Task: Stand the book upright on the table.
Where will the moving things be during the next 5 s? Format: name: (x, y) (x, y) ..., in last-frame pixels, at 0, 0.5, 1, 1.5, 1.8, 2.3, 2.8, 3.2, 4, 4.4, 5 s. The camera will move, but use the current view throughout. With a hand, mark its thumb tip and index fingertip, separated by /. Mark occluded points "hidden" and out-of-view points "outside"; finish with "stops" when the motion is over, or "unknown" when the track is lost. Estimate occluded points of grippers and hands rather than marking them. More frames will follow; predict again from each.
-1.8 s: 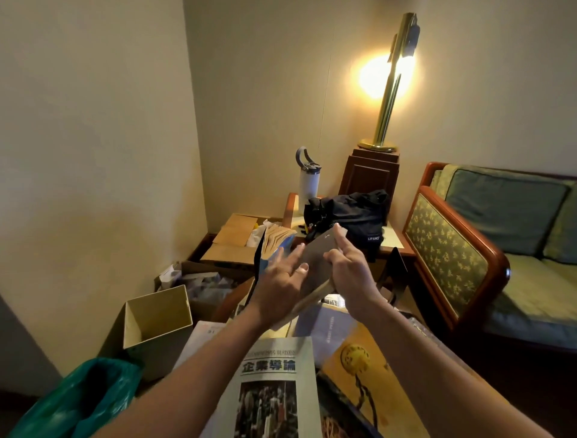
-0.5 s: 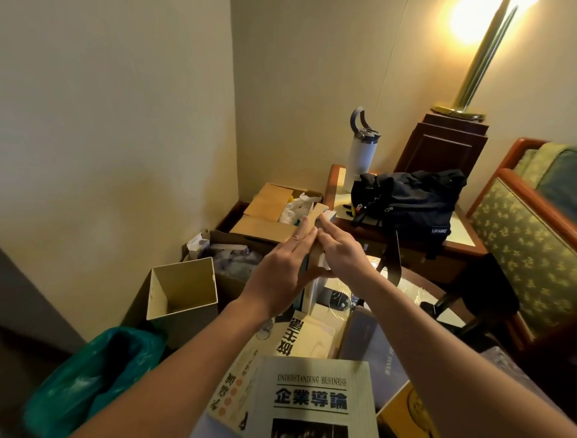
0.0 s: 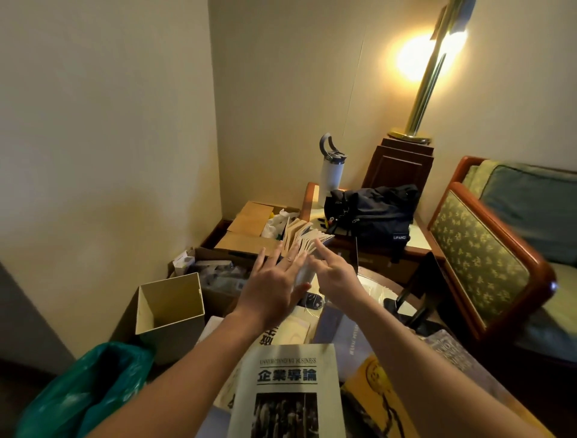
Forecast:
gray paperback book: (307, 262) (311, 275) (311, 275) (311, 275) (311, 275) (311, 275) (311, 275) (311, 275) (318, 267) (305, 247) (300, 239)
yellow book with dark spine: (380, 402) (380, 402) (380, 402) (395, 400) (410, 397) (381, 350) (325, 331) (340, 348) (350, 313) (329, 270) (306, 269)
left hand: (311, 280)/(305, 250) (340, 345)/(332, 304) (372, 427)/(346, 365) (366, 421)/(346, 363) (378, 409)/(353, 353) (381, 350)/(363, 282) (355, 350)/(328, 274) (339, 371)/(347, 320) (313, 282)/(308, 256) (303, 255)/(307, 234) (302, 256)/(303, 234)
right hand: (311, 255)/(316, 236) (358, 333)/(364, 300) (415, 435)/(427, 373) (433, 408)/(430, 357) (466, 405)/(455, 352) (429, 371)/(433, 314) (349, 341)/(354, 284) (366, 330)/(377, 282) (393, 284)/(394, 247) (353, 240)/(359, 210) (306, 236)/(318, 215)

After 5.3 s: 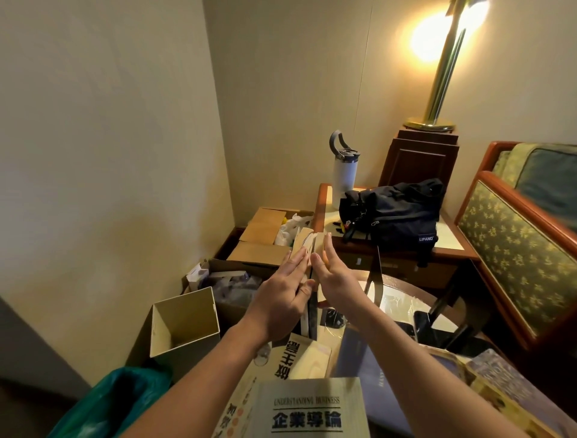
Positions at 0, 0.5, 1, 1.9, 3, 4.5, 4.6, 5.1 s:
gray paperback book: (311, 255) (311, 254) (308, 267) (322, 281) stops
yellow book with dark spine: (316, 287) (315, 288) (315, 286) (336, 285) (379, 325) stops
Understanding Business textbook: (307, 413) (307, 413) (307, 413) (307, 413) (307, 413) (307, 413) outside outside
left hand: (312, 279)/(310, 249) (310, 279)/(308, 249) (302, 294)/(313, 251) (330, 325)/(323, 277) outside/(455, 423) (353, 432)/(285, 376) (356, 435)/(281, 373) (323, 428)/(303, 366)
right hand: (309, 252)/(328, 230) (312, 255)/(326, 235) (319, 260)/(329, 242) (342, 287)/(343, 269) outside/(572, 429) outside/(471, 417) outside/(466, 419) outside/(441, 422)

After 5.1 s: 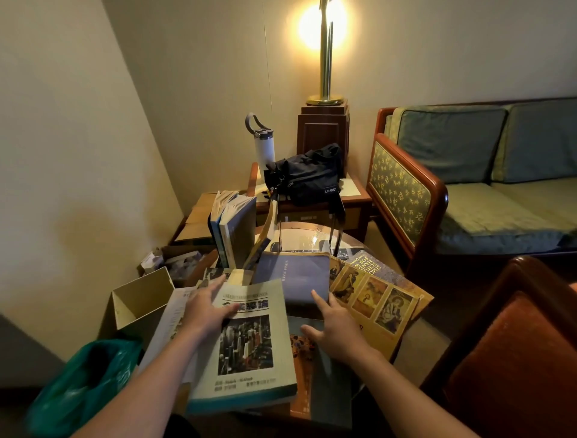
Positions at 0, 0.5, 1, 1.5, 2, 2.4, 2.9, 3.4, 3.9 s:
gray paperback book: (238, 232) (238, 232) (238, 232) (238, 232) (238, 232) (238, 232) (238, 232) (232, 209) (218, 224)
yellow book with dark spine: (264, 235) (264, 235) (264, 235) (264, 235) (264, 235) (257, 229) (260, 215) (235, 218) (218, 217)
Understanding Business textbook: (245, 343) (258, 334) (278, 303) (277, 312) (287, 287) (289, 256) (286, 245) (253, 216) (242, 219)
left hand: (240, 306)/(225, 276) (245, 281)/(247, 253) (257, 274)/(227, 225) (259, 280)/(287, 278) (233, 256)/(242, 246) (243, 239)/(250, 219) (262, 245)/(264, 215) (233, 239)/(232, 205) (214, 239)/(216, 205)
right hand: (300, 325)/(312, 285) (280, 290)/(304, 249) (301, 268)/(313, 218) (270, 257)/(315, 222) (297, 249)/(305, 206) (297, 222)/(304, 183) (291, 215)/(292, 181) (265, 193)/(264, 160) (241, 196)/(238, 175)

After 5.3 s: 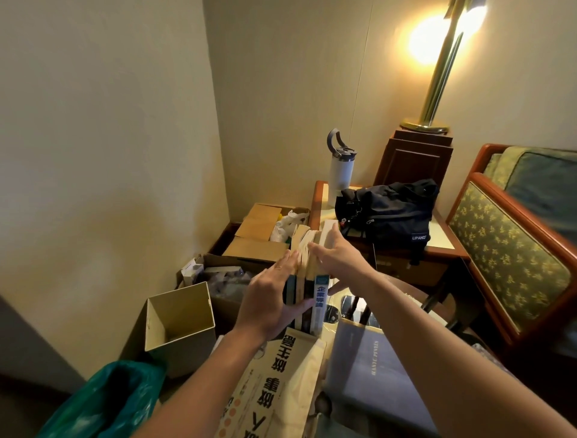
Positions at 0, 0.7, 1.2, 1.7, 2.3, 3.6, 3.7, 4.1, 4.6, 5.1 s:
gray paperback book: (302, 275) (371, 299) (371, 299) (371, 299) (371, 299) (329, 288) (325, 283) (316, 290) (306, 279) (313, 284)
yellow book with dark spine: (310, 280) (389, 306) (389, 306) (389, 306) (389, 306) (333, 312) (329, 308) (324, 299) (317, 284) (321, 289)
Understanding Business textbook: (323, 280) (387, 251) (431, 182) (344, 242) (300, 277) (299, 274) (298, 274) (295, 275) (288, 274) (295, 277)
teal-spined paperback book: (292, 275) (327, 281) (346, 315) (346, 315) (346, 315) (320, 288) (316, 284) (307, 290) (298, 279) (304, 284)
left hand: (317, 297)/(296, 248) (333, 304)/(315, 271) (317, 304)/(302, 262) (305, 303)/(287, 255) (307, 255)/(305, 230) (296, 259)/(298, 239) (295, 259)/(298, 238) (294, 254)/(293, 234) (287, 250)/(282, 233) (291, 256)/(288, 237)
right hand: (309, 241)/(337, 216) (410, 216)/(422, 186) (487, 148)/(505, 97) (380, 213)/(392, 175) (307, 239)/(303, 222) (321, 258)/(350, 226) (320, 254)/(351, 221) (311, 263)/(316, 212) (312, 267)/(314, 244) (309, 262)/(324, 240)

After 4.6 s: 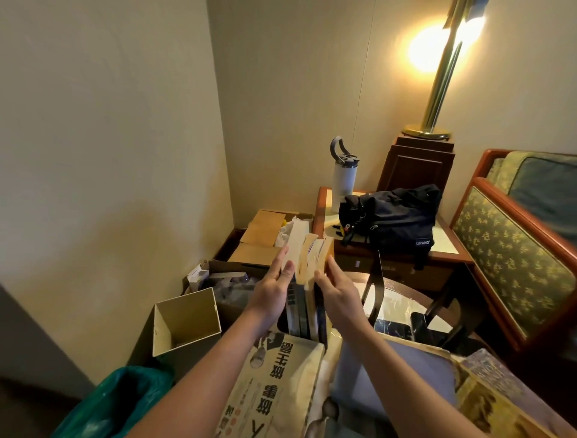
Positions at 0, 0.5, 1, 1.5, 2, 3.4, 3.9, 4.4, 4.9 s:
gray paperback book: (313, 284) (319, 289) (326, 287) (338, 285) stops
yellow book with dark spine: (323, 289) (327, 294) (339, 282) (359, 288) (359, 288) (359, 288) (359, 288) (359, 288) (362, 282)
cream paperback with black Chinese title: (275, 387) (275, 387) (275, 387) (275, 387) (277, 393) (280, 391) (359, 405) (366, 390) (420, 382)
teal-spined paperback book: (305, 284) (311, 290) (313, 288) (320, 286) stops
left hand: (293, 257)/(289, 240) (298, 262)/(295, 244) (297, 269)/(288, 252) (277, 322)/(276, 305) (261, 397)/(243, 363) (260, 396)/(241, 358) (320, 436)/(329, 400) (377, 364)/(380, 337) (384, 346)/(386, 310)
right hand: (318, 273)/(320, 250) (316, 268)/(329, 246) (319, 285)/(345, 251) (330, 316)/(357, 280) (296, 390)/(330, 336) (303, 392)/(332, 322) (416, 428)/(450, 363) outside/(402, 381) (476, 365)/(464, 307)

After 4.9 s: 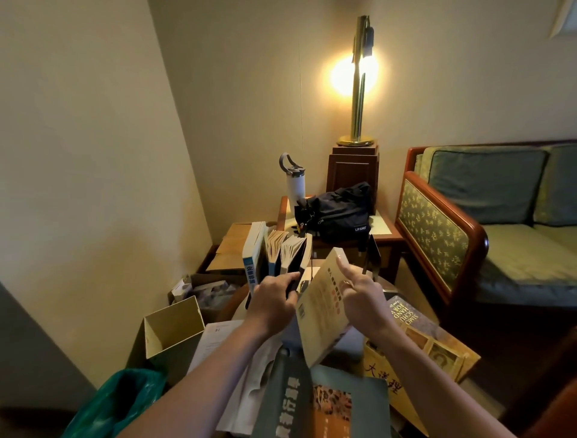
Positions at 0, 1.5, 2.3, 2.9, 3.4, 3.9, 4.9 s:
gray paperback book: (290, 255) (273, 248) (267, 273) (266, 273) (265, 273) (263, 272) (269, 267)
yellow book with dark spine: (302, 260) (285, 255) (277, 276) (274, 277) (274, 276) (272, 274) (276, 268)
cream paperback with black Chinese title: (325, 307) (288, 257) (278, 270) (277, 270) (276, 269) (276, 270) (283, 267)
left hand: (296, 285)/(299, 265) (268, 279)/(276, 251) (260, 286)/(259, 252) (266, 269)/(269, 243) (264, 274)/(267, 254) (263, 274)/(269, 254) (266, 282)/(271, 253)
right hand: (341, 282)/(336, 251) (300, 243)/(299, 217) (269, 249)/(276, 234) (270, 253)/(278, 233) (270, 256)/(285, 231) (278, 286)/(277, 254) (284, 274)/(292, 249)

